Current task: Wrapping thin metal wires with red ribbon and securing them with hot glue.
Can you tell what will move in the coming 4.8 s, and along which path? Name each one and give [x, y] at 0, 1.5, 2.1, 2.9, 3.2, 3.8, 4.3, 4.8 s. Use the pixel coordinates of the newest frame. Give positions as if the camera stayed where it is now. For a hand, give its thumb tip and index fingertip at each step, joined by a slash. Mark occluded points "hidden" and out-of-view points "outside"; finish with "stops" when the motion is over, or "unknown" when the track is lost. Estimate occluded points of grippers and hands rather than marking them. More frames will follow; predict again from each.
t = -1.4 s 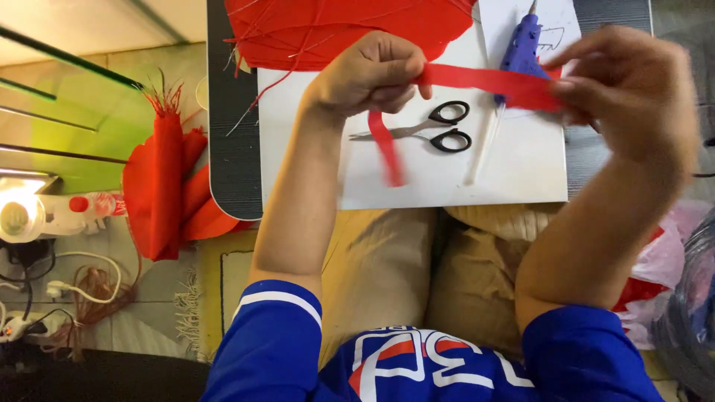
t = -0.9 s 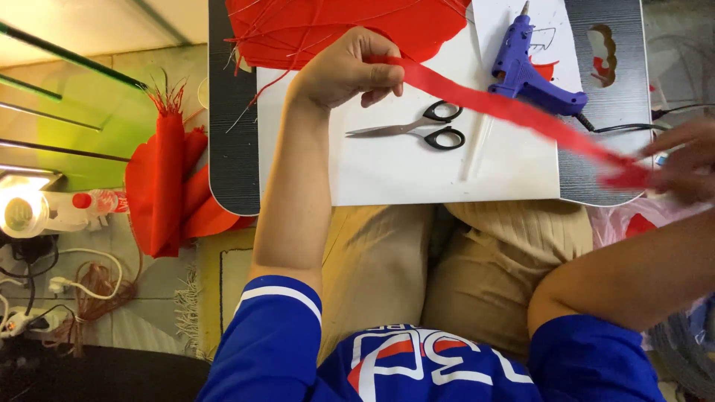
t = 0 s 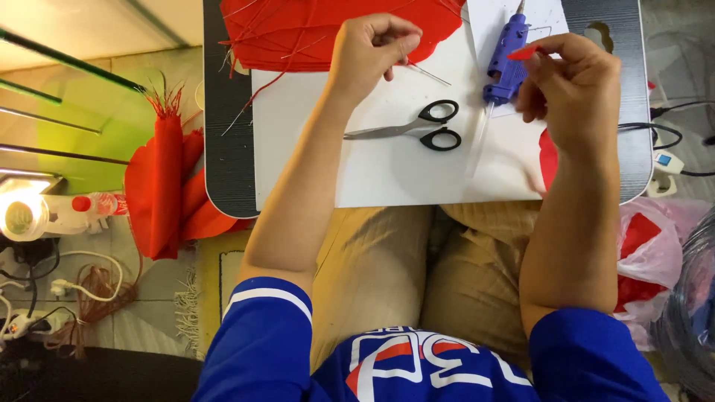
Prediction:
red ribbon strip: [546, 154] [507, 76] [513, 143] [492, 143] [543, 148] [419, 137] [501, 216] [501, 216]
red-wrapped thin wire: [402, 63] [436, 26] [433, 22] [420, 14] [419, 13] [405, 10] [351, 4] [355, 23]
blue hot glue gun: [509, 61] [509, 61] [509, 61] [509, 61] [509, 61] [509, 61] [509, 61] [530, 61]
left hand: [416, 40]/[419, 38] [454, 46]/[457, 42] [450, 39]/[453, 51] [447, 39]/[454, 48] [436, 28]/[440, 35] [418, 14]/[424, 15] [423, 19]/[429, 22] [428, 23]/[431, 18]
right hand: [529, 58]/[516, 61] [475, 70]/[488, 71] [493, 57]/[497, 66] [479, 65]/[480, 77] [576, 43]/[574, 70] [423, 148]/[414, 129] [552, 85]/[558, 46] [557, 100]/[541, 40]

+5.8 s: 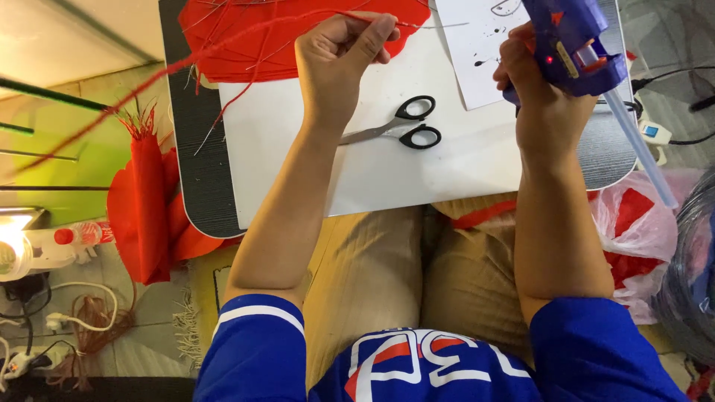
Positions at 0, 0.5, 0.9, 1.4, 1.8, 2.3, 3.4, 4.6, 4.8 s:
red ribbon strip: [486, 213] [486, 213] [486, 213] [486, 213] [486, 213] [486, 213] [486, 213] [515, 120] [460, 3]
red-wrapped thin wire: [240, 33] [301, 36] [299, 36] [299, 51] [301, 61] [303, 63] [289, 35] outside outside
blue hot glue gun: [570, 42] [538, 55] [506, 60] [501, 62] [509, 57] [501, 58] [501, 35] [462, 11] [462, 11]
left hand: [386, 20]/[389, 34] [379, 18]/[386, 12] [379, 18]/[386, 10] [385, 24]/[386, 12] [388, 25]/[386, 14] [387, 25]/[386, 14] [366, 11]/[371, 9] [366, 7]/[376, 11] outside/[314, 5]
right hand: [509, 42]/[515, 43] [500, 59]/[516, 52] [465, 79]/[503, 81] [464, 78]/[495, 80] [471, 70]/[499, 75] [464, 73]/[498, 76] [517, 73]/[532, 29] [476, 47]/[467, 41] [477, 22]/[466, 23]

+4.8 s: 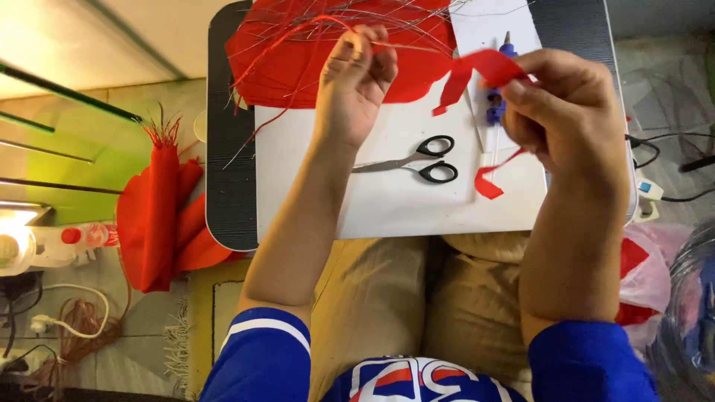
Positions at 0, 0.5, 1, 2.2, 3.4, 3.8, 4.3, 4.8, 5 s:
red ribbon strip: [503, 73] [507, 157] [515, 132] [491, 189] [472, 183] [477, 179] [475, 177] [482, 178] [482, 179]
red-wrapped thin wire: [324, 19] [395, 54] [419, 73] [423, 71] [413, 56] [421, 56] [405, 61] [367, 112] [366, 115]
left hand: [369, 45]/[365, 55] [426, 147]/[432, 152] [440, 177]/[439, 175] [446, 132]/[442, 139] [448, 111]/[447, 115] [457, 110]/[457, 114] [453, 103]/[454, 105] [467, 123]/[465, 117] [469, 132]/[468, 118]
right hand: [507, 85]/[497, 84] [510, 150]/[545, 147] [507, 157]/[474, 115] [450, 160]/[461, 157] [451, 124]/[452, 122] [457, 127]/[455, 130] [463, 111]/[459, 117] [475, 122]/[469, 121] [477, 123]/[468, 124]

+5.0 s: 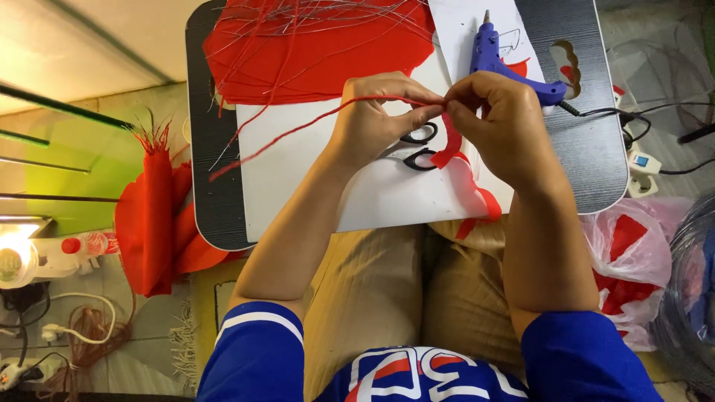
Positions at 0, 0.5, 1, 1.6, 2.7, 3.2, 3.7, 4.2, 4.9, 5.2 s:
red ribbon strip: [460, 162] [460, 151] [464, 176] [467, 173] [483, 176] [479, 171] [467, 150] [447, 139] [448, 139] [445, 130]
red-wrapped thin wire: [341, 105] [335, 78] [336, 79] [336, 82] [334, 74] [323, 71] [311, 52] [302, 50] [297, 64] [302, 81]
blue hot glue gun: [488, 56] [488, 56] [488, 56] [488, 56] [488, 56] [488, 56] [488, 56] [492, 70] [521, 56] [483, 72]
left hand: [444, 115]/[442, 101] [424, 79]/[423, 79] [426, 85]/[426, 87] [431, 93]/[430, 96] [455, 96]/[451, 83] [437, 89]/[439, 93] [394, 52]/[400, 53] [381, 44]/[387, 40] stops
right hand: [455, 106]/[446, 107] [439, 103]/[451, 54] [443, 88]/[443, 88] [448, 92]/[444, 89] [468, 88]/[474, 99] [456, 93]/[458, 97] [546, 57]/[555, 64] [536, 95]/[514, 57] [514, 98]/[501, 93] [473, 107]/[489, 106]

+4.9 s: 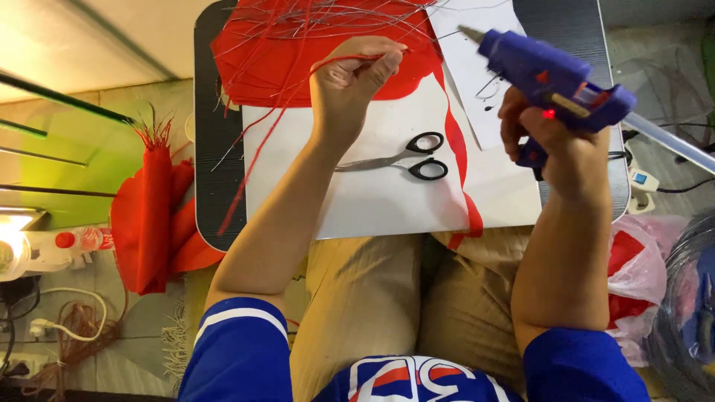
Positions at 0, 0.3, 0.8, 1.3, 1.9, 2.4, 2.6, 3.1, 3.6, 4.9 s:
red-wrapped thin wire: [311, 70] [315, 87] [316, 89] [315, 87] [310, 91] [311, 89] [310, 88] [308, 85] [321, 93] [316, 92]
blue hot glue gun: [550, 80] [507, 91] [498, 91] [509, 86] [505, 91] [502, 95] [503, 94] [495, 96] [496, 107] [515, 95]
right hand: [525, 114]/[511, 108] [483, 121]/[499, 120] [475, 115]/[498, 128] [482, 107]/[502, 119] [483, 105]/[507, 123] [482, 108]/[511, 130] [481, 104]/[505, 124] [478, 111]/[511, 126] [472, 121]/[500, 135] [491, 108]/[517, 123]

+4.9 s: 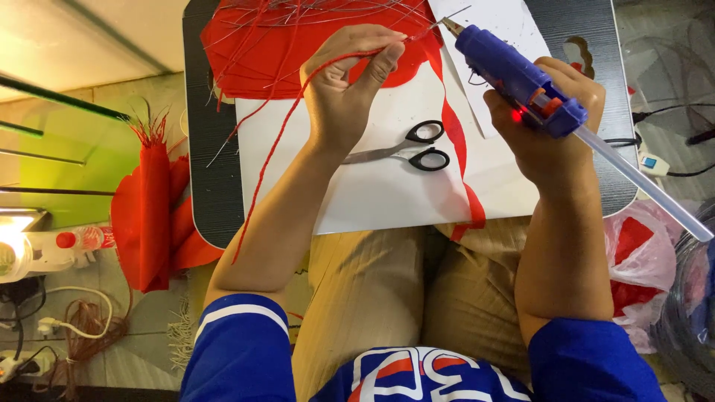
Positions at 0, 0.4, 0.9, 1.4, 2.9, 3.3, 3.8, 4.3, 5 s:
red ribbon strip: [456, 134] [456, 134] [455, 136] [466, 160] [478, 165] [477, 169] [464, 169] [459, 165] [464, 178]
red-wrapped thin wire: [306, 83] [301, 80] [296, 69] [313, 84] [346, 70] [361, 71] [398, 49] [399, 47] [372, 56]
blue hot glue gun: [518, 80] [517, 73] [512, 87] [531, 97] stops
left hand: [398, 48]/[401, 44] [392, 46]/[397, 51] [393, 44]/[396, 65] [407, 59]/[412, 52] [435, 90]/[439, 94] [432, 99]/[441, 102] [419, 76]/[426, 60] [424, 77]/[429, 70] [412, 76]/[412, 60]
right hand: [493, 94]/[521, 109] [492, 95]/[536, 101] [526, 122]/[536, 71] [444, 74]/[445, 80] [455, 79]/[471, 87] [444, 99]/[455, 109] [434, 94]/[441, 104] [436, 90]/[452, 101] [429, 116]/[423, 114]

